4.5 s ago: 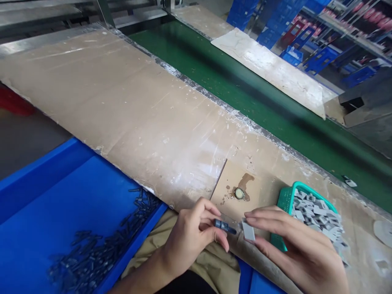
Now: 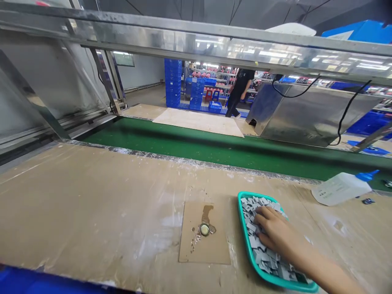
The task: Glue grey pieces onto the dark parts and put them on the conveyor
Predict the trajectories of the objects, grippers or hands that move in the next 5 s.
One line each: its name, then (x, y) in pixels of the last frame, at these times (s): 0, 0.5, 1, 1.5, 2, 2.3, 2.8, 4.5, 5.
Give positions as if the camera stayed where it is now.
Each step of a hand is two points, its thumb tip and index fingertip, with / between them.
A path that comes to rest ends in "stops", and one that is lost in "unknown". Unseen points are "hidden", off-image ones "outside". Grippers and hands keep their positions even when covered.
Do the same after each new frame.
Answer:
dark blue plastic part: hidden hidden outside (179, 279) (186, 277) (191, 275) (214, 255) (230, 166) (230, 166)
small grey piece: hidden (256, 215) (210, 223) (190, 224) (188, 229) (189, 230) (174, 238) (230, 164) (230, 164)
right hand: (263, 229)/(255, 226) (263, 219)/(261, 214) (223, 225)/(219, 218) (209, 228)/(205, 220) (210, 231)/(207, 222) (211, 232)/(209, 221) (207, 242)/(210, 233) (248, 207)/(244, 207) (249, 204)/(254, 202)

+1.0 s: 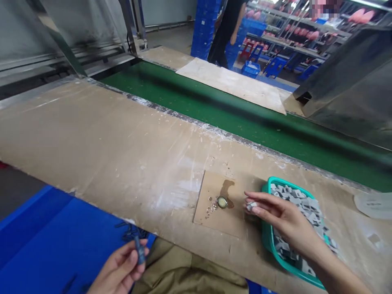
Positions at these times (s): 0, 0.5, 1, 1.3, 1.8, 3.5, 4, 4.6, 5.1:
dark blue plastic part: (140, 250) (193, 237) (198, 236) (204, 235) (228, 226) (283, 143) stops
small grey piece: (251, 206) (218, 197) (213, 200) (213, 201) (205, 212) (284, 140) stops
dark blue plastic part: hidden hidden hidden hidden hidden hidden hidden (130, 261) (173, 251)
small grey piece: hidden hidden hidden hidden hidden hidden (292, 189) (234, 201) (219, 204)
left hand: (142, 250)/(142, 242) (193, 237)/(197, 233) (196, 233)/(199, 232) (200, 233)/(198, 235) (221, 224)/(216, 226) unknown
right hand: (252, 206)/(245, 196) (231, 202)/(226, 193) (229, 205)/(228, 195) (231, 206)/(230, 196) (233, 219)/(237, 211) (277, 193)/(270, 190) (288, 192)/(293, 192) (240, 204)/(236, 198) (228, 207)/(223, 201)

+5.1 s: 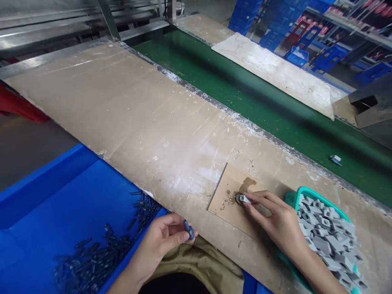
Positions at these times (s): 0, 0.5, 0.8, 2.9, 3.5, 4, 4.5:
dark blue plastic part: (189, 230) (230, 218) (241, 224) (341, 163) stops
small grey piece: (245, 199) (257, 219) (253, 227) (344, 167) stops
dark blue plastic part: hidden hidden hidden (135, 225) (182, 225) (210, 226) (242, 227)
small grey piece: hidden hidden hidden (328, 221) (246, 200) (255, 203) (254, 232)
left hand: (193, 232)/(191, 230) (232, 222)/(229, 217) (245, 229)/(239, 223) (134, 220)/(130, 214) (174, 220)/(179, 220) (215, 230)/(214, 221) (251, 236)/(241, 226)
right hand: (248, 203)/(243, 196) (258, 223)/(257, 216) (253, 233)/(257, 230) (332, 225)/(321, 209) (251, 204)/(244, 197) (257, 210)/(254, 204) (255, 241)/(253, 237)

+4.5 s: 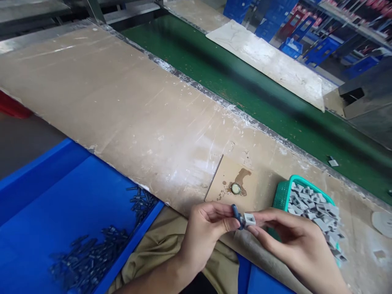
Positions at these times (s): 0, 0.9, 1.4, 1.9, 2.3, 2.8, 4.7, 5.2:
dark blue plastic part: (237, 216) outside stops
small grey piece: (249, 219) outside stops
dark blue plastic part: hidden hidden hidden hidden (125, 208) (144, 215) (350, 138) (350, 138)
small grey piece: hidden hidden hidden (313, 186) (298, 187) (243, 187) (354, 141) (354, 141)
right hand: (250, 227)/(249, 224) (320, 148)/(314, 148) (296, 186)/(290, 183) (301, 186)/(296, 182) (296, 189)/(290, 188) (245, 190)/(239, 185) (312, 194)/(301, 190) (307, 204)/(305, 201)

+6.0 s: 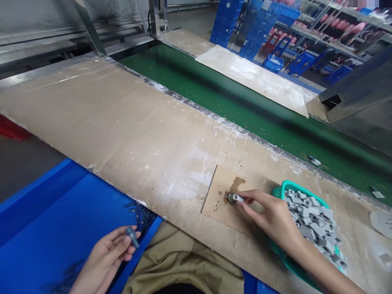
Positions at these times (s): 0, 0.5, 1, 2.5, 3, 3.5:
dark blue plastic part: (132, 237) (229, 215) (236, 225) (317, 146) stops
small grey piece: (238, 198) (246, 233) (240, 232) (322, 146) stops
small grey piece: hidden hidden hidden hidden (301, 205) (236, 197)
left hand: (137, 236)/(134, 228) (230, 228)/(224, 213) (232, 237)/(225, 211) unknown
right hand: (242, 201)/(237, 197) (248, 225)/(247, 226) (240, 230)/(243, 228) (306, 207)/(297, 200) (299, 207)/(296, 201) (241, 201)/(233, 198)

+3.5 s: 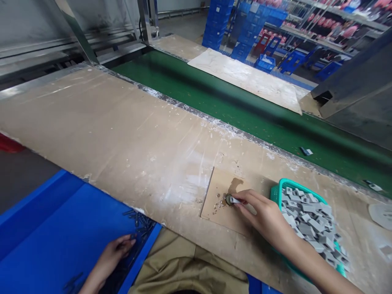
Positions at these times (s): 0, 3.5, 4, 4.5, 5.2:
dark blue plastic part: (127, 242) (307, 143) stops
small grey piece: (234, 199) (309, 141) stops
dark blue plastic part: hidden hidden hidden (138, 233) (202, 231)
small grey piece: hidden hidden (298, 205) (275, 211) (237, 213)
right hand: (239, 203)/(231, 200) (303, 150)/(304, 150) (298, 207)/(297, 203) (281, 208)/(274, 202) (238, 214)/(236, 210)

